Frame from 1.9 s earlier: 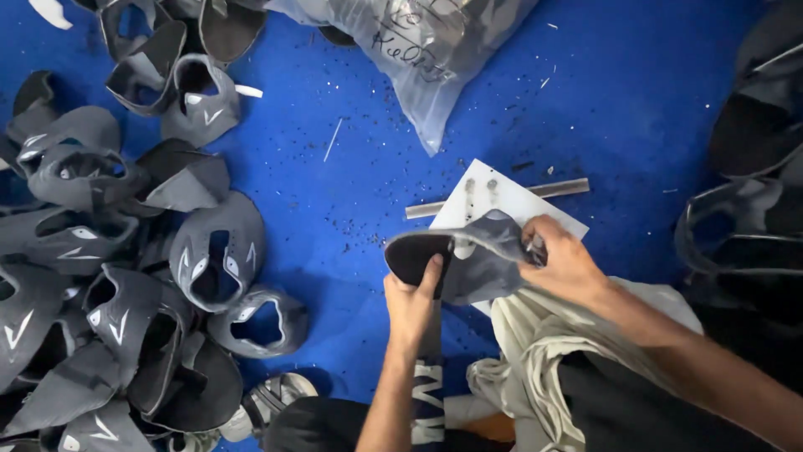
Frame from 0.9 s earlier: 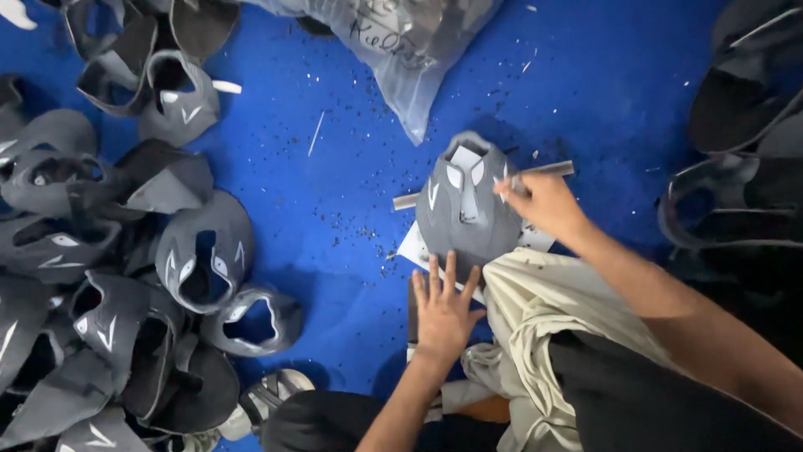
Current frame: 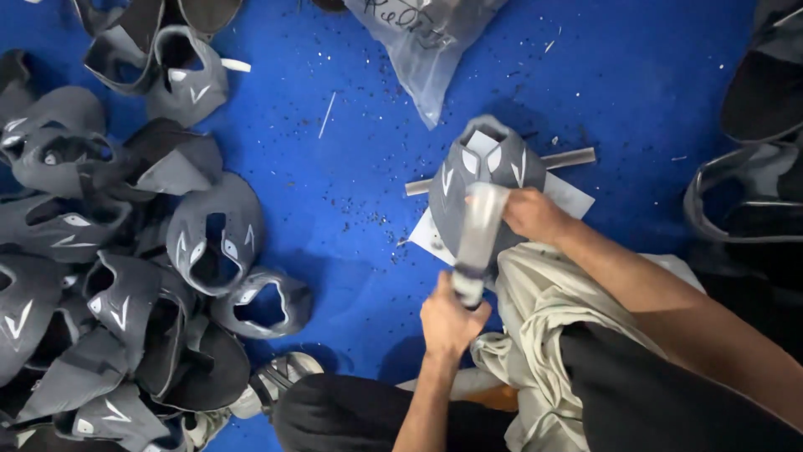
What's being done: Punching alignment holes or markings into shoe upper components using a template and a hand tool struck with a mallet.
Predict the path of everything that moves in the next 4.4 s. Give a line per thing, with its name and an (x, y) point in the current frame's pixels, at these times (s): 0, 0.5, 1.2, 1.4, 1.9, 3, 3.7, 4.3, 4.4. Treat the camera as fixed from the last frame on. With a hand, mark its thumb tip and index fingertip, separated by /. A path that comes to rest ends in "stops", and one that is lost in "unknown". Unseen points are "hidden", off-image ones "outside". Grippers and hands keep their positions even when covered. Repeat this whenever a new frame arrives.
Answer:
flat metal striking bar with taped handle: (474, 257) (317, 359) (422, 313) (447, 249) (465, 238) (404, 289) (330, 365) (335, 384) (399, 342)
small metal hole punch: (491, 170) (493, 164) (486, 172) (490, 163) hidden (517, 138) (464, 172) (468, 168) (465, 178)
left hand: (478, 298)/(455, 287) (453, 315)/(409, 298) (469, 283)/(435, 269) (474, 282)/(448, 271) (482, 281)/(455, 263) (441, 318)/(421, 311) (449, 336)/(412, 335) (444, 322)/(400, 315) (452, 296)/(426, 290)
right hand: (491, 205)/(472, 197) (485, 168)/(482, 171) (484, 175)/(472, 171) (481, 164)/(473, 166) (495, 173)/(478, 161) (516, 129)/(507, 136) (459, 181)/(456, 182) (462, 172)/(458, 175) (462, 183)/(451, 183)

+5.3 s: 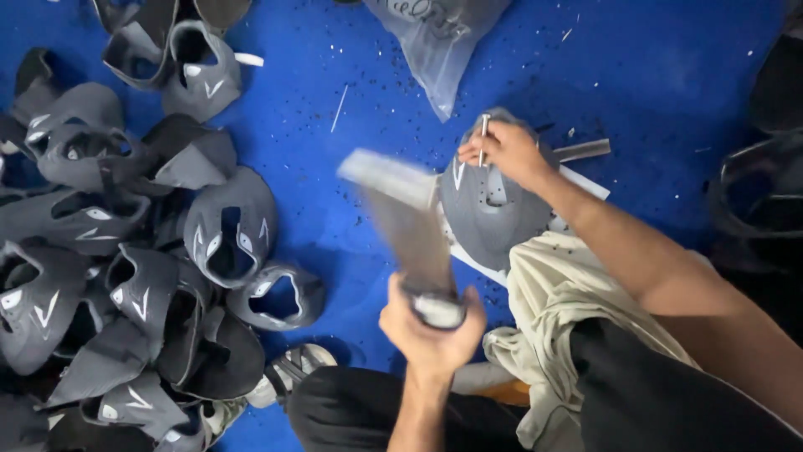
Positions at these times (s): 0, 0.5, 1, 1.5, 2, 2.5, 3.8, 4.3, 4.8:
flat metal striking bar with taped handle: (420, 257) (419, 252) (450, 308) (443, 340) stops
small metal hole punch: (483, 141) (482, 129) (531, 109) (672, 82) (791, 68) (568, 205) (530, 217) (531, 170) (538, 167)
gray shoe upper with white logos: (494, 195) (494, 195) (494, 195) (501, 169) (374, 175) (217, 183) stops
gray shoe upper with white logos: hidden hidden hidden hidden (713, 68) (515, 232) (492, 186) (494, 200) (500, 193)
left hand: (470, 282)/(439, 279) (463, 282)/(433, 277) (463, 347)/(435, 342) (460, 156)/(450, 151) (470, 285)/(447, 261) (468, 241)/(460, 238) (500, 272)/(499, 240) (494, 242)/(486, 229) (490, 204)/(461, 171)
right hand: (476, 138)/(471, 144) (475, 126)/(473, 133) (526, 116)/(522, 119) (670, 94)/(673, 75) (756, 84)/(783, 64) (542, 240)/(563, 182) (541, 239)/(528, 214) (515, 175)/(506, 136) (523, 174)/(521, 136)

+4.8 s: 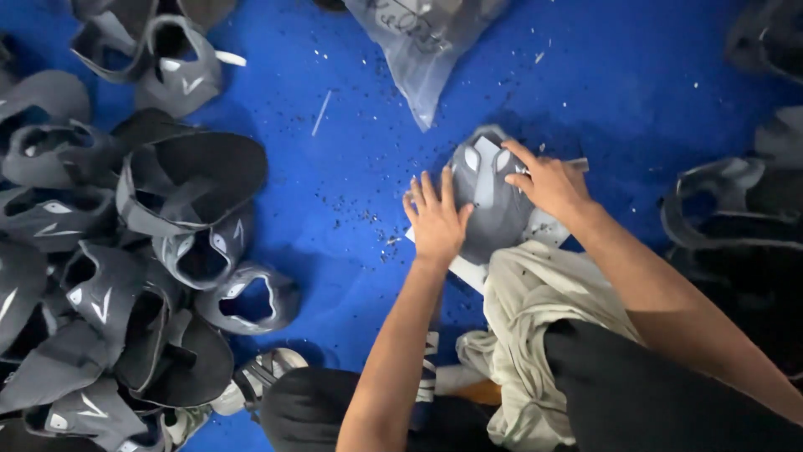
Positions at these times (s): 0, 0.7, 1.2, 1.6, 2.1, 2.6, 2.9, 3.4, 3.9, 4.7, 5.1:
flat metal striking bar with taped handle: (432, 342) (432, 342) (434, 343) (394, 357) (460, 243) (472, 242) (406, 266) (456, 222) (471, 224) (414, 255) (393, 349)
small metal hole punch: (521, 172) (573, 146) (491, 175) (485, 192) (497, 163) (493, 180) (497, 161) (499, 144) (516, 123) (458, 167) (465, 179)
left hand: (474, 207)/(446, 173) (470, 302)/(454, 265) (445, 395)/(409, 349) (467, 318)/(444, 302) (468, 301)/(445, 291) (477, 292)/(455, 280) (473, 292)/(434, 274) (471, 281)/(440, 268) (479, 276)/(453, 268) (447, 297)/(424, 289) (446, 293)/(433, 290)
right hand: (507, 178)/(506, 141) (550, 141)/(545, 142) (485, 180)/(481, 181) (487, 194)/(471, 193) (495, 164)/(488, 168) (491, 185)/(481, 177) (490, 161)/(481, 163) (495, 144)/(488, 145) (504, 127)/(501, 132) (455, 168)/(449, 168) (465, 185)/(454, 184)

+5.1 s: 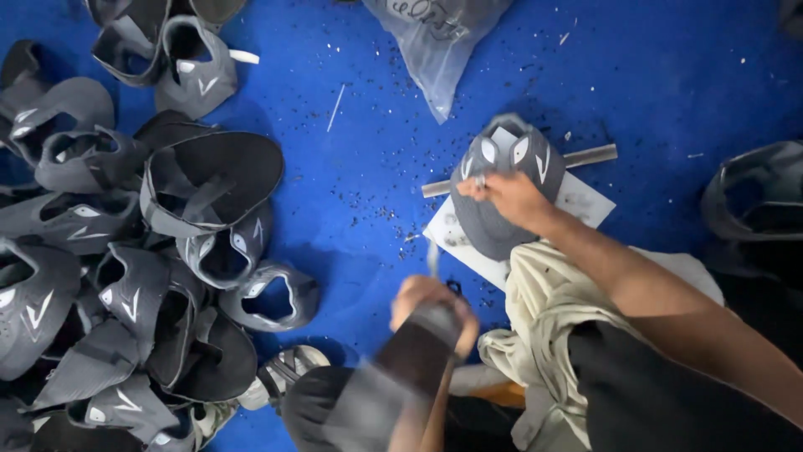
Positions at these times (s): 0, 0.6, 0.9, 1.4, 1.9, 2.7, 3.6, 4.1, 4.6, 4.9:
flat metal striking bar with taped handle: (401, 364) (468, 241) (366, 322) (400, 261) (400, 247) (443, 351) stops
small metal hole punch: (481, 185) (484, 160) (486, 148) (490, 140) (491, 131) (704, 176) (569, 93) (550, 255) (514, 170) (502, 183)
gray shoe upper with white logos: hidden hidden hidden hidden hidden hidden (517, 93) (510, 197) stops
left hand: (460, 302)/(446, 300) (473, 287)/(448, 279) (469, 293)/(427, 281) (470, 290)/(429, 275) (471, 289)/(423, 277) (467, 221)/(433, 212) (472, 107)/(467, 94) (473, 257)/(498, 230) (471, 347)/(428, 296) (468, 380)/(434, 345)
right hand: (481, 190)/(470, 189) (483, 189)/(477, 186) (480, 149)/(474, 154) (484, 136)/(479, 141) (488, 124)/(482, 131) (667, 182)/(688, 166) (540, 105)/(556, 78) (559, 251)/(527, 221) (510, 181)/(499, 175) (496, 193)/(492, 192)

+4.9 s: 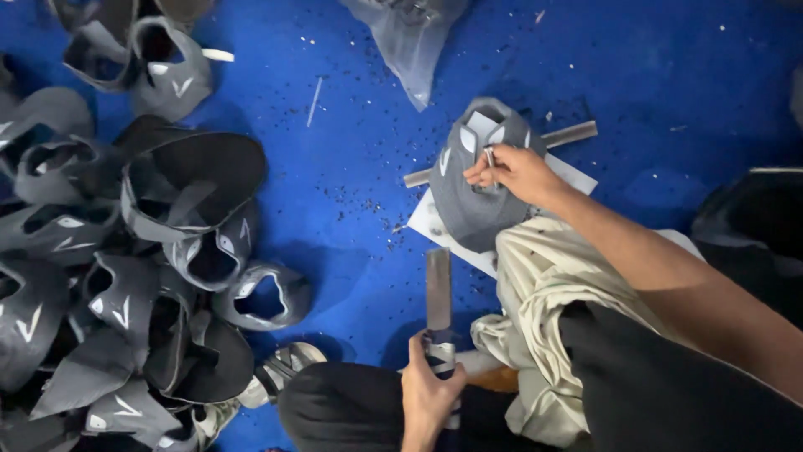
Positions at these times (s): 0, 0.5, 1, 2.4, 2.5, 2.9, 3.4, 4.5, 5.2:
flat metal striking bar with taped handle: (439, 333) (481, 249) (434, 279) (431, 244) (395, 342) (445, 233) (468, 238) (416, 400) (432, 399)
small metal hole punch: (489, 164) (495, 158) (500, 151) (496, 134) (497, 131) (506, 107) (508, 128) (518, 268) (492, 286)
left hand: (463, 364)/(429, 332) (488, 292)/(465, 280) (469, 322)/(443, 312) (479, 282)/(446, 274) (482, 291)/(459, 291) (477, 281)/(451, 275) (484, 285)/(462, 272) (406, 364)/(440, 370) (427, 358)/(450, 367)
right hand: (484, 175)/(480, 174) (501, 199)/(486, 187) (494, 152)/(486, 157) (489, 136)/(484, 138) (491, 137)/(488, 142) (499, 104)/(497, 111) (503, 125)/(497, 130) (510, 275)/(504, 282) (487, 300)/(490, 287)

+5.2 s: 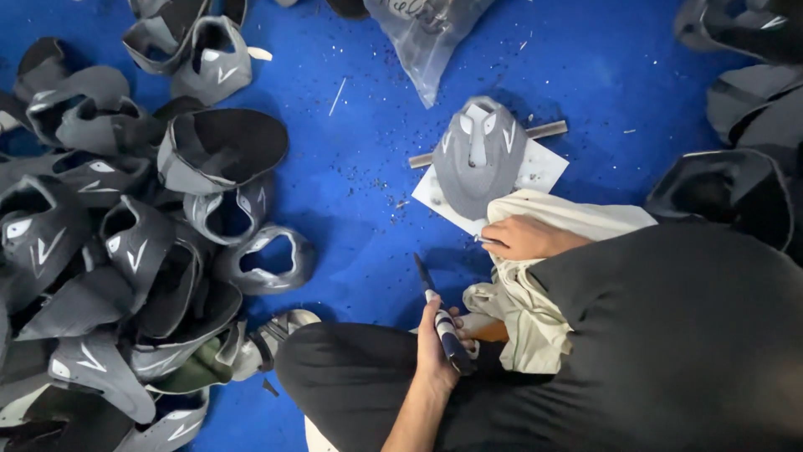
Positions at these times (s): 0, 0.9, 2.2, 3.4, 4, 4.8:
flat metal striking bar with taped handle: (440, 320) (443, 303) (437, 190) (444, 183) (439, 172) (441, 270)
small metal hole punch: (489, 240) (486, 99) (467, 132) (461, 137) (469, 113) (559, 108)
left hand: (433, 297)/(452, 310) (444, 295)/(457, 306) (456, 223)/(439, 215) (460, 217)/(440, 213) (461, 204)/(442, 198) (445, 269)/(415, 252)
right hand: (485, 251)/(487, 242) (478, 113)/(476, 112) (459, 136)/(455, 134) (460, 140)/(453, 137) (460, 115)/(458, 116) (552, 108)/(545, 104)

